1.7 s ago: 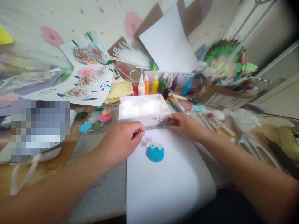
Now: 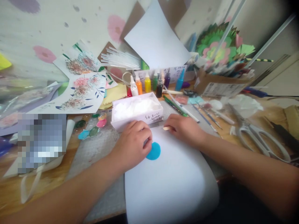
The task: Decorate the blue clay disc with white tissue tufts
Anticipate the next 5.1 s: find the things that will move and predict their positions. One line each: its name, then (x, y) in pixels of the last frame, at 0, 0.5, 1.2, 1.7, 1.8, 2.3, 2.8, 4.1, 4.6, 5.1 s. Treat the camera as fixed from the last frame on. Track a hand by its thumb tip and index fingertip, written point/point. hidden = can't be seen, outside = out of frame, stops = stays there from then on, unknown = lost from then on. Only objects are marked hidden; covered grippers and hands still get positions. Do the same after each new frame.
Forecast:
wooden craft stick: (167, 128) (165, 137) (177, 127) (166, 129) (166, 129) (168, 128) (166, 130) (163, 128) stops
white tissue piece: (157, 133) (156, 133) (157, 137) (154, 137) (155, 139) (156, 137) (155, 139) (153, 138) (153, 138) (149, 142)
left hand: (148, 139)/(150, 143) (146, 139)/(153, 144) (150, 139)/(153, 144) (148, 137)/(151, 141) (148, 140)/(154, 141) (152, 140)/(153, 146) (150, 138)/(151, 143) (153, 143)/(151, 143) (148, 139)/(149, 142) (129, 132)/(130, 135)
right hand: (169, 127)/(167, 131) (163, 140)/(169, 145) (168, 118)/(164, 130) (158, 129)/(161, 141) (158, 129)/(162, 141) (159, 128)/(162, 139) (157, 130)/(159, 141) (156, 125)/(158, 134) (154, 129)/(159, 138) (153, 129)/(158, 138)

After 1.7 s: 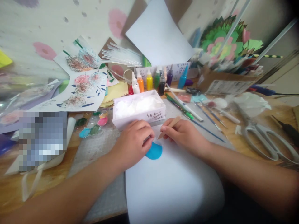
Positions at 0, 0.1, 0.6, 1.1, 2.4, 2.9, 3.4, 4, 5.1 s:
wooden craft stick: (169, 128) (169, 127) (171, 127) (168, 128) (166, 126) (164, 125) (166, 127) (170, 124) (179, 126)
white tissue piece: (157, 135) (157, 137) (159, 136) (157, 137) (156, 136) (156, 136) (151, 140) (151, 140) hidden
left hand: (150, 135)/(154, 139) (150, 138)/(156, 140) (154, 139)/(155, 144) (152, 136)/(153, 141) (155, 141)/(153, 141) (150, 138)/(151, 140) (130, 130)/(131, 133) (129, 136)/(130, 141) (147, 139)/(145, 131)
right hand: (161, 127)/(164, 139) (161, 127)/(164, 139) (162, 126)/(164, 137) (160, 128)/(162, 140) (158, 123)/(161, 133) (156, 127)/(162, 136) (156, 127)/(161, 137) (160, 122)/(162, 130) (149, 134)/(153, 131)

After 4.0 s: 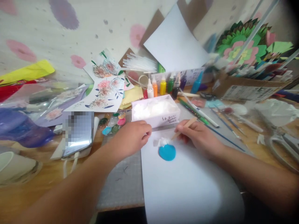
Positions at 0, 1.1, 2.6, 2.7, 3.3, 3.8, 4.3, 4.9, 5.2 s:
wooden craft stick: (185, 128) (197, 130) (214, 136) (216, 136) (215, 139) (209, 139) (210, 140) (208, 139) (207, 138)
white tissue piece: hidden (164, 135) (164, 144) (163, 146) (163, 148) (163, 149) (164, 149) (165, 148) (164, 144)
left hand: (146, 136)/(147, 141) (166, 139)/(163, 132) (170, 145)/(166, 147) (170, 145)/(166, 146) (169, 149)/(167, 148) (170, 149)/(167, 149) (171, 150)/(167, 149) (171, 148)/(169, 149) (170, 146)/(170, 147)
right hand: (175, 124)/(177, 133) (168, 135)/(172, 132) (189, 142)/(182, 144) (189, 144)/(181, 147) (192, 147)/(181, 148) (187, 147)/(179, 149) (187, 148)/(180, 150) (187, 148)/(177, 152) (186, 148)/(175, 151)

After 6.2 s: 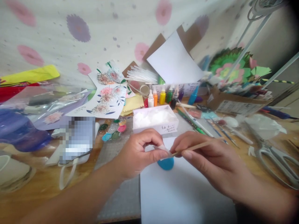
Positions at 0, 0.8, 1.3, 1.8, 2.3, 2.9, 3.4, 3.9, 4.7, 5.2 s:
wooden craft stick: (196, 147) (197, 148) (211, 154) (201, 183) (203, 126) (197, 144) (186, 142) (180, 140) (184, 141) (176, 141)
white tissue piece: (164, 151) (165, 152) (164, 143) (158, 141) (170, 139) (175, 144) (176, 146) (178, 161) (173, 152) (171, 150)
left hand: (169, 153)/(163, 153) (170, 153)/(165, 152) (164, 153)/(156, 164) (167, 147)/(164, 155) (165, 148)/(161, 156) (167, 153)/(173, 139) (167, 140)/(166, 143) (171, 155)/(172, 159) (166, 149)/(170, 153) (167, 145)/(169, 150)
right hand: (182, 153)/(175, 155) (184, 155)/(179, 161) (185, 153)/(177, 151) (185, 165)/(168, 159) (189, 130)/(188, 131) (184, 148)/(180, 153) (180, 141)/(180, 145) (175, 144)/(175, 148) (178, 143)/(177, 149) (173, 146)/(171, 149)

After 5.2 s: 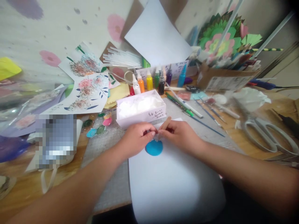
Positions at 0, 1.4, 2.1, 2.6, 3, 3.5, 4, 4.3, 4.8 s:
wooden craft stick: (164, 126) (173, 122) (173, 121) (169, 121) (174, 124) (172, 127) (170, 129) (168, 129) (167, 128)
white tissue piece: hidden (142, 128) (144, 129) (153, 135) (162, 139) (163, 139) (160, 138) (160, 138) (157, 137)
left hand: (154, 132)/(157, 137) (139, 127)/(141, 131) (141, 129)/(141, 132) (152, 132)/(151, 136) (154, 142)/(162, 143) (156, 143)/(160, 148) (158, 142)/(160, 147) (158, 142)/(160, 146) (154, 135)/(154, 134)
right hand: (160, 132)/(159, 135) (166, 127)/(167, 130) (165, 124)/(166, 129) (160, 124)/(158, 128) (167, 123)/(167, 130) (167, 129)/(166, 134) (164, 133)/(164, 138) stops

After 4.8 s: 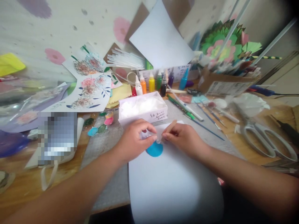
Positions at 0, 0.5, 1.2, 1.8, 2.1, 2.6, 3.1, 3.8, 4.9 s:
wooden craft stick: (169, 129) (170, 129) (169, 129) (174, 122) (185, 109) (179, 99) (174, 89) (190, 128) (181, 138)
white tissue piece: hidden hidden hidden hidden hidden hidden (161, 104) (166, 148) (164, 142)
left hand: (155, 136)/(156, 135) (147, 132)/(150, 133) (149, 137)/(153, 138) (154, 143)/(161, 142) (153, 141)/(160, 137) (138, 129)/(146, 129) (144, 126)/(142, 115) (162, 145)/(163, 149) (160, 142)/(162, 146)
right hand: (164, 134)/(164, 138) (164, 133)/(164, 137) (161, 132)/(163, 138) (165, 123)/(165, 128) (177, 108)/(175, 113) (154, 100)/(157, 99) (164, 106)/(172, 107) (180, 128)/(179, 137) (171, 142)/(171, 150)

